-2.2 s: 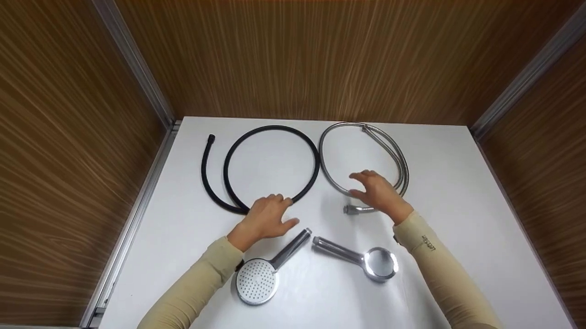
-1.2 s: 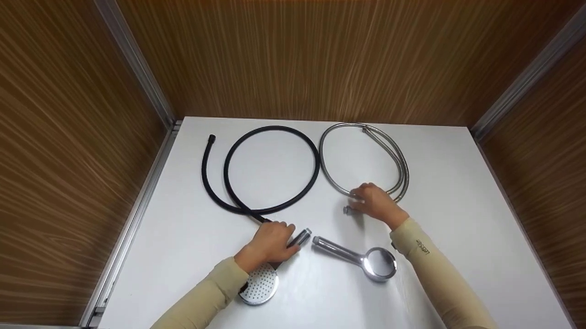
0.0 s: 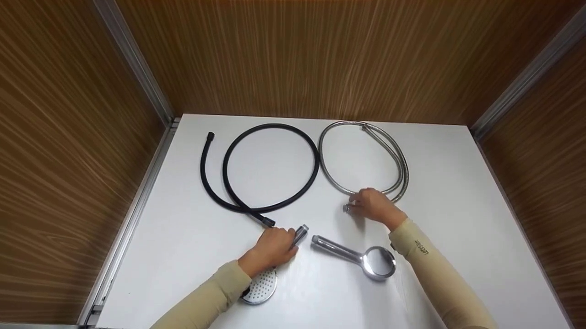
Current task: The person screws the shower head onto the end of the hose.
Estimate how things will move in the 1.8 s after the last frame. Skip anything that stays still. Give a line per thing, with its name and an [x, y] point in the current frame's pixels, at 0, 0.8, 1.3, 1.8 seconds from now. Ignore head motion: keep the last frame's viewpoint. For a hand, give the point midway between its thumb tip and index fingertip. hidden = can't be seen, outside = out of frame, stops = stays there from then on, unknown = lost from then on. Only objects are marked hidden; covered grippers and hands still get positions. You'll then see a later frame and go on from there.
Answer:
chrome shower head with white perforated face: [265, 276] [256, 262] [261, 229] [268, 198]
left hand: [297, 241] [296, 233] [309, 212] [317, 195]

